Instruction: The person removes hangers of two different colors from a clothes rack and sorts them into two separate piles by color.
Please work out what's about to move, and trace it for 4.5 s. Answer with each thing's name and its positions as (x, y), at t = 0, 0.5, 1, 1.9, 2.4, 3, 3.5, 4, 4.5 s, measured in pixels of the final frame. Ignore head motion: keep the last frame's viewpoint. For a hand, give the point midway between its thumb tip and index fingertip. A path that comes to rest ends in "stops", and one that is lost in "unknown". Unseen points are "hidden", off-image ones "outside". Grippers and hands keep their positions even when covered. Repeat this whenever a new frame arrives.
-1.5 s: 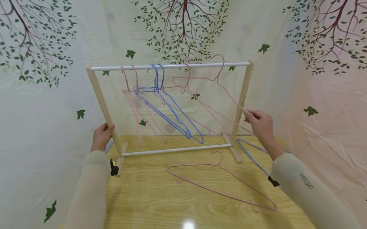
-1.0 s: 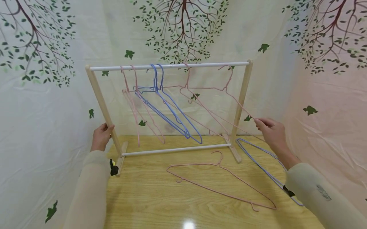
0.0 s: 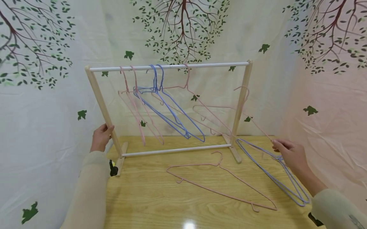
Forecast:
pink wire hanger: (241, 128) (238, 147) (235, 163) (221, 175) (219, 177) (219, 180) stops
right hand: (273, 141) (270, 157) (268, 167) (257, 185) (253, 183) (253, 182) (251, 181) (249, 165) (238, 125)

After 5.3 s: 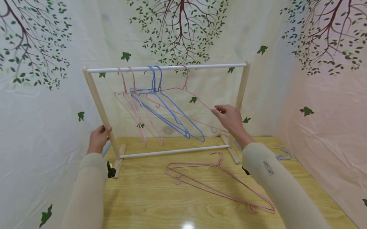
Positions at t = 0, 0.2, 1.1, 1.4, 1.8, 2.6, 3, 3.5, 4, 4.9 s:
pink wire hanger: (190, 106) (190, 106) (190, 105) (191, 103) (195, 102) (215, 103) (223, 111) (229, 125) (232, 137) (227, 163)
right hand: (213, 108) (212, 110) (213, 111) (216, 110) (221, 109) (243, 115) (253, 124) (260, 137) (262, 148) (259, 168)

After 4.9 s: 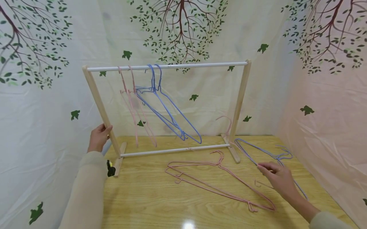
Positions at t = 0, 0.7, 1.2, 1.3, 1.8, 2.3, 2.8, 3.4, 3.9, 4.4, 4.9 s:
pink wire hanger: (227, 162) (218, 174) (218, 177) stops
right hand: (259, 167) (252, 183) (249, 180) (249, 180) (248, 178) (247, 172) (231, 145) (205, 117) (186, 110) stops

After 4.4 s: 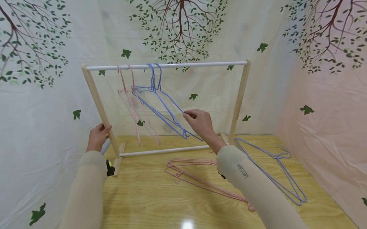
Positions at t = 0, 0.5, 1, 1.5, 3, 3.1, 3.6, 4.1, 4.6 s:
blue wire hanger: (167, 108) (169, 108) (177, 105) (191, 104) (243, 120) (247, 120) (263, 122) (275, 125) (291, 127)
right hand: (184, 114) (185, 112) (194, 111) (208, 114) (265, 146) (269, 147) (285, 151) (298, 156) (315, 160)

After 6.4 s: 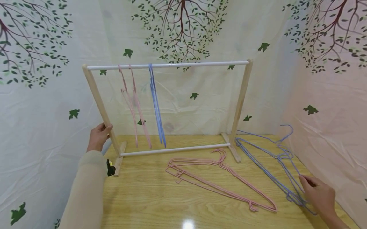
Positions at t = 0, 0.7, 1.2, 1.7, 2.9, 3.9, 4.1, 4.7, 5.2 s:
blue wire hanger: (276, 162) (274, 171) stops
blue wire hanger: (158, 109) (158, 109) (158, 109) (158, 109) (158, 109) (159, 108) (161, 107) (173, 106) (187, 103)
right hand: (301, 177) (304, 171) (288, 161) (252, 138) (169, 107) (160, 109) (163, 109) (177, 109) (196, 111)

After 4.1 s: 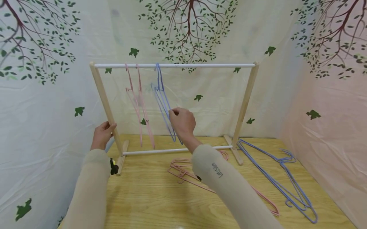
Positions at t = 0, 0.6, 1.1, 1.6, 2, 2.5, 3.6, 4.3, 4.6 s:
blue wire hanger: (167, 108) (179, 107) (192, 105) (213, 105) (233, 114) (251, 123) (294, 129) (279, 149) (272, 158)
right hand: (170, 111) (184, 110) (203, 113) (226, 117) (246, 126) (266, 138) (312, 150) (296, 161) (289, 168)

